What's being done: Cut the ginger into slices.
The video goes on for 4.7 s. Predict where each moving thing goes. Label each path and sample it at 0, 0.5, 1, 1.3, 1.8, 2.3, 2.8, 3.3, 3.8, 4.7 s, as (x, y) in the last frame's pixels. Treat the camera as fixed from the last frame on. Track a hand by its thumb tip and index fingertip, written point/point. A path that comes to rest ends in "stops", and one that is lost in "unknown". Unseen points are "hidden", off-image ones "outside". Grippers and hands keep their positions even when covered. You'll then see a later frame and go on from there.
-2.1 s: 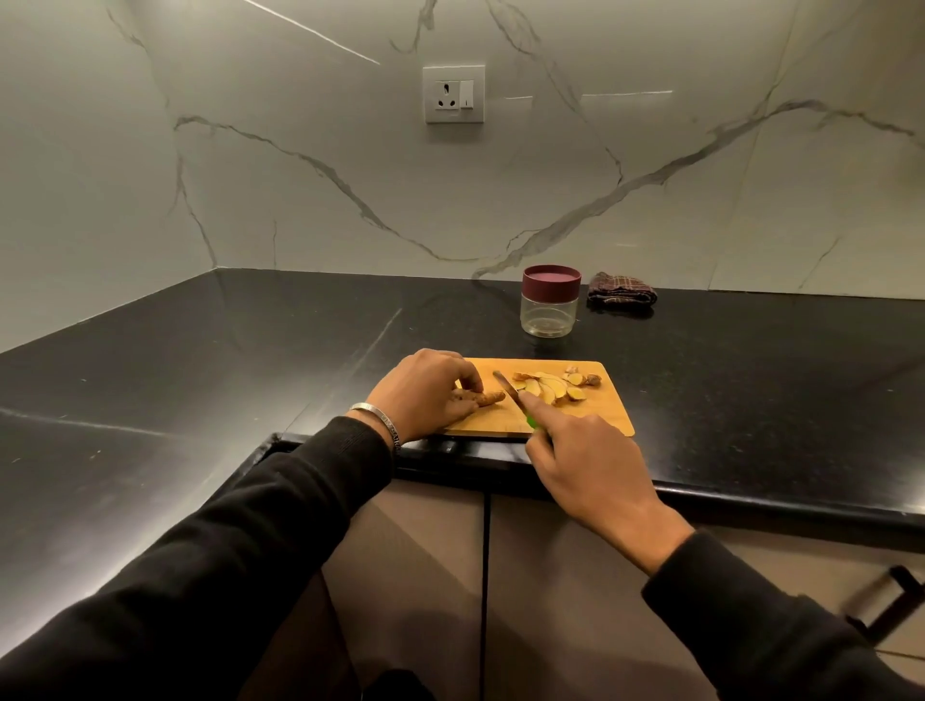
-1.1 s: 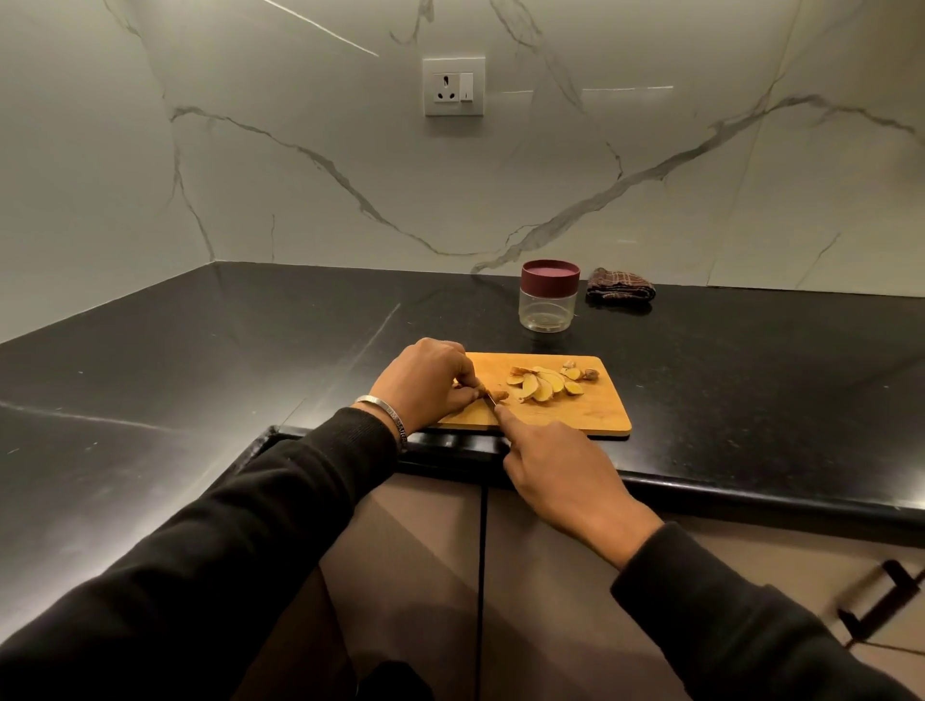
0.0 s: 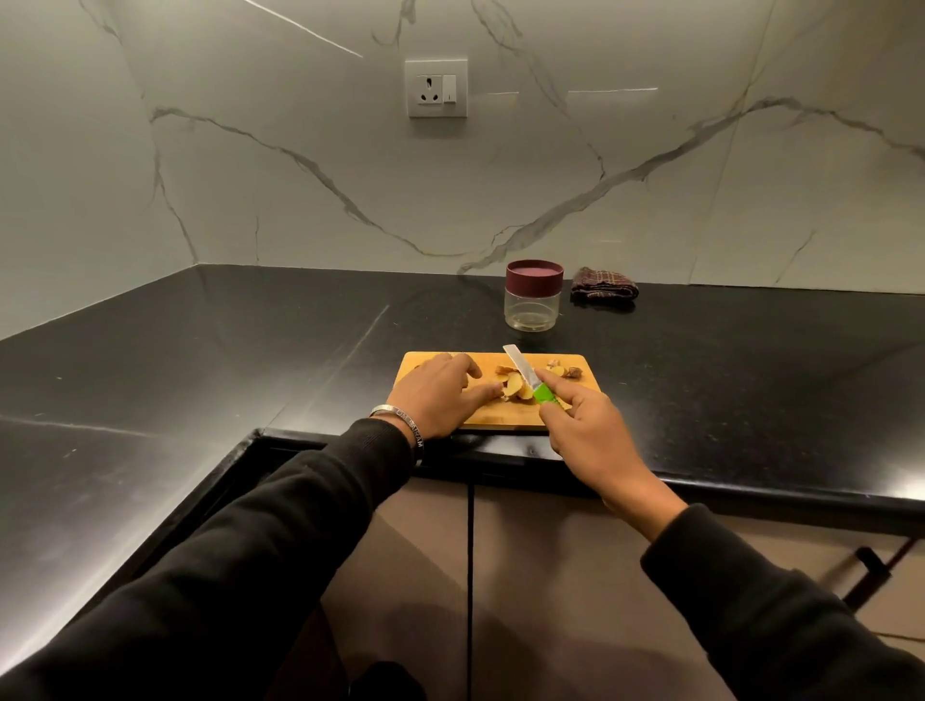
small knife with green handle: (536, 384) (564, 378) (601, 371) (600, 369) (594, 373) (576, 378) (575, 380) (566, 382) (525, 400) (487, 402)
ginger root: (455, 387) hidden hidden hidden hidden hidden (468, 362) (464, 379) (456, 383) (451, 379)
small ginger knob: (497, 390) (495, 373) (569, 347) (569, 350) stops
left hand: (494, 382)/(479, 378) (499, 382)/(496, 366) (569, 349)/(567, 340) (568, 357)/(568, 351) (539, 339)/(527, 340) (477, 362)/(484, 330) (459, 352)/(468, 343) (459, 360)/(460, 362) (444, 369)/(464, 369) (466, 375)/(465, 369)
right hand: (542, 399)/(533, 361) (569, 395)/(567, 358) (603, 386)/(607, 354) (599, 383)/(605, 352) (598, 385)/(599, 355) (579, 392)/(575, 360) (577, 393)/(575, 361) (570, 398)/(567, 361) (530, 413)/(518, 369) (490, 410)/(484, 365)

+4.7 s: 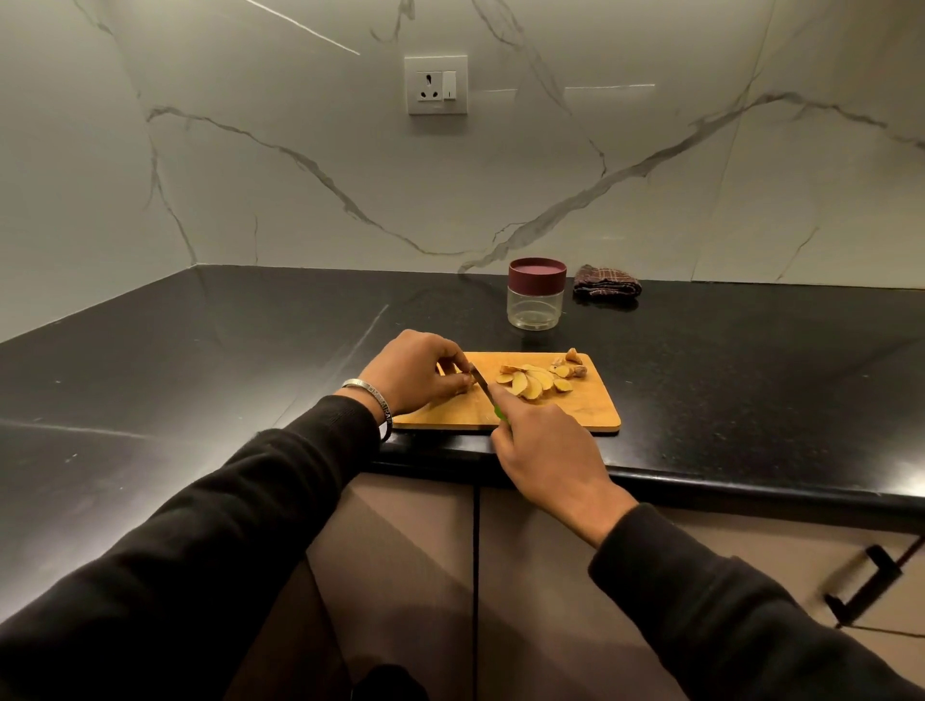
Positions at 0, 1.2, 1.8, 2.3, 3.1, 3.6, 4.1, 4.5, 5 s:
small knife with green handle: (493, 402) (489, 400) (474, 386) (482, 398) (532, 400) (552, 393) (609, 380) (608, 380) (592, 383)
small ginger end piece: hidden hidden hidden hidden (492, 385) (491, 370) (564, 353) (572, 361) (572, 361)
left hand: (471, 375)/(469, 369) (470, 375)/(464, 373) (467, 373)/(464, 379) (468, 374)/(464, 376) (481, 375)/(474, 376) (496, 370)/(488, 368) (560, 351)/(564, 352) (558, 332)/(563, 334) (472, 376)/(456, 368)
right hand: (496, 410)/(489, 364) (489, 410)/(486, 365) (472, 396)/(471, 354) (484, 426)/(477, 377) (537, 412)/(529, 368) (557, 406)/(550, 366) (610, 396)/(615, 358) (609, 394)/(615, 358) (595, 399)/(595, 363)

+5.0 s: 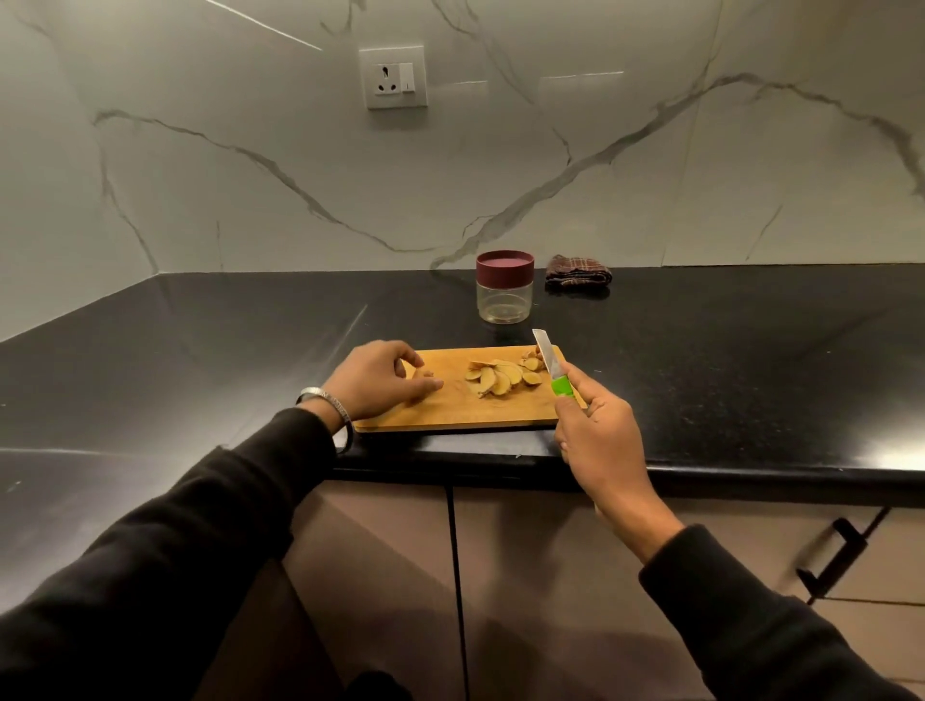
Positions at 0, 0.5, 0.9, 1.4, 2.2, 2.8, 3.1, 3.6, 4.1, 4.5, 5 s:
small knife with green handle: (558, 376) (550, 380) (546, 383) (498, 397) (467, 406) (468, 404) (464, 404) (463, 400) (452, 393) (446, 389) (438, 377)
left hand: (438, 376)/(423, 367) (440, 387)/(448, 373) (427, 391)/(447, 378) (430, 390)/(433, 360) (428, 389)/(436, 373) (425, 391)/(430, 378) (432, 401)/(432, 375) (439, 401)/(435, 379) (440, 402)/(440, 384) stops
right hand: (561, 392)/(561, 356) (555, 400)/(553, 361) (551, 402)/(549, 364) (500, 412)/(497, 365) (468, 418)/(464, 367) (468, 414)/(463, 365) (462, 415)/(459, 364) (464, 412)/(461, 362) (456, 413)/(450, 364) (452, 411)/(444, 362) (445, 394)/(435, 353)

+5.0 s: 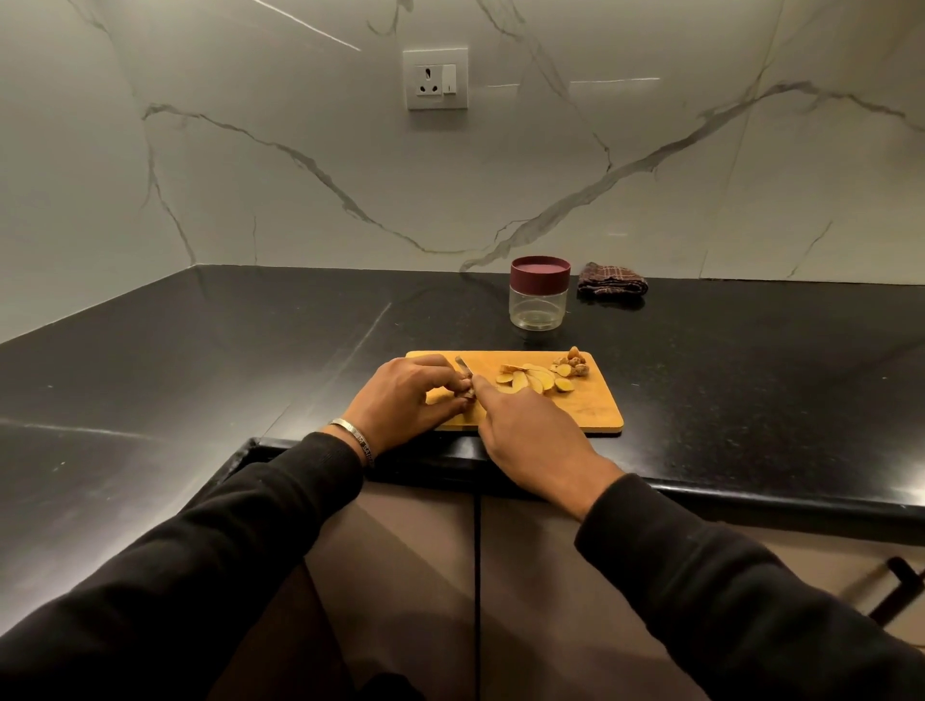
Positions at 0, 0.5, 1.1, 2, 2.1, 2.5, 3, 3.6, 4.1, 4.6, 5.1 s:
small knife with green handle: (473, 382) (486, 409) (499, 423) (486, 403) (482, 402) (474, 393) (470, 386) (471, 391) (474, 404) (483, 407) (469, 389)
right hand: (479, 400)/(470, 357) (489, 431)/(477, 384) (512, 436)/(496, 397) (490, 414)/(478, 363) (487, 413)/(475, 364) (482, 416)/(470, 364) (483, 405)/(469, 355) (482, 416)/(469, 367) (484, 427)/(471, 374) (491, 424)/(479, 375) (483, 408)/(475, 359)

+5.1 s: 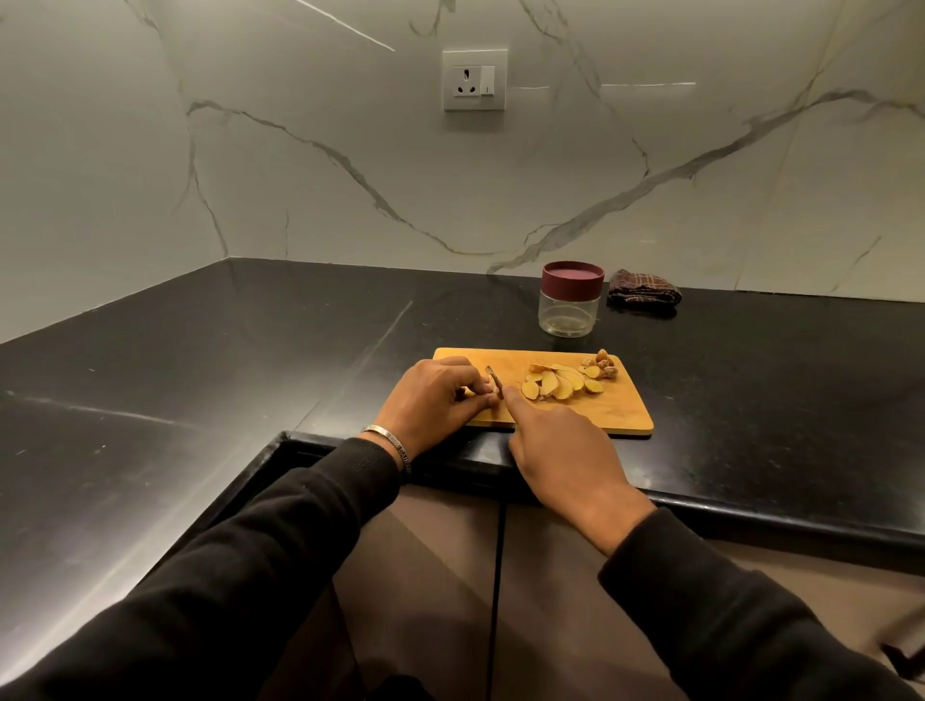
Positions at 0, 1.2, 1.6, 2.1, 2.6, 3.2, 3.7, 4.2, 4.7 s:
small knife with green handle: (502, 395) (505, 401) (500, 394) (500, 394) (501, 393) (495, 384) (498, 394) (515, 419) (540, 416)
right hand: (515, 414)/(508, 364) (515, 411)/(502, 362) (510, 420)/(508, 363) (506, 421)/(506, 364) (508, 420)/(508, 365) (504, 408)/(498, 356) (506, 421)/(498, 365) (524, 436)/(510, 386) (542, 423)/(532, 385)

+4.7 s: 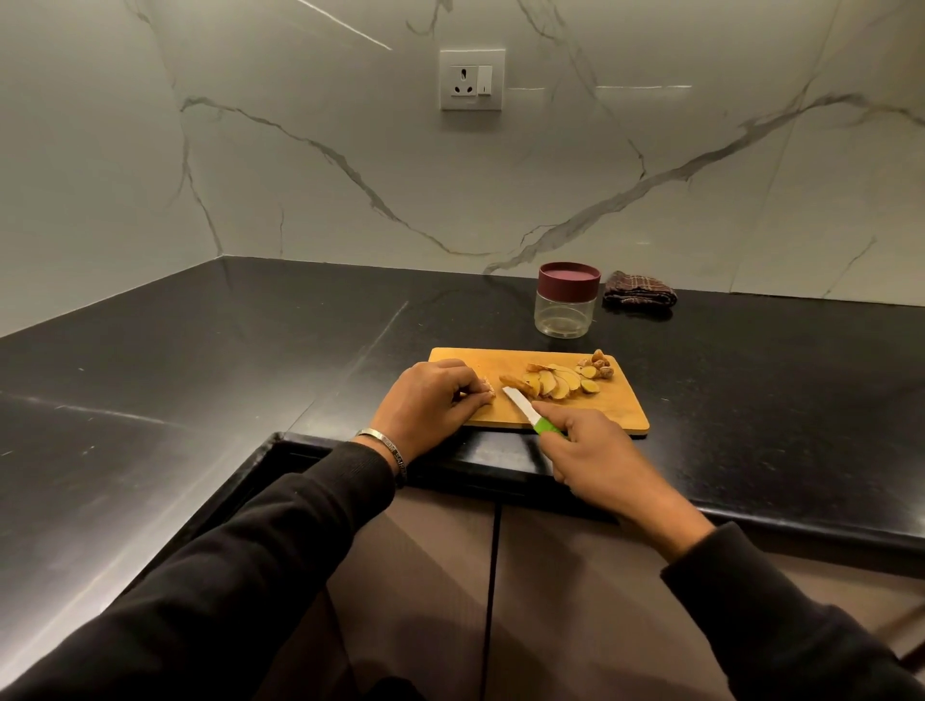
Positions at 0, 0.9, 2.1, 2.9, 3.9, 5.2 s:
small knife with green handle: (536, 418) (495, 393) (505, 415) (538, 421) (531, 422) (535, 409)
right hand: (538, 425)/(528, 387) (506, 415)/(500, 361) (517, 449)/(505, 390) (541, 430)/(526, 388) (535, 432)/(523, 386) (544, 409)/(523, 387)

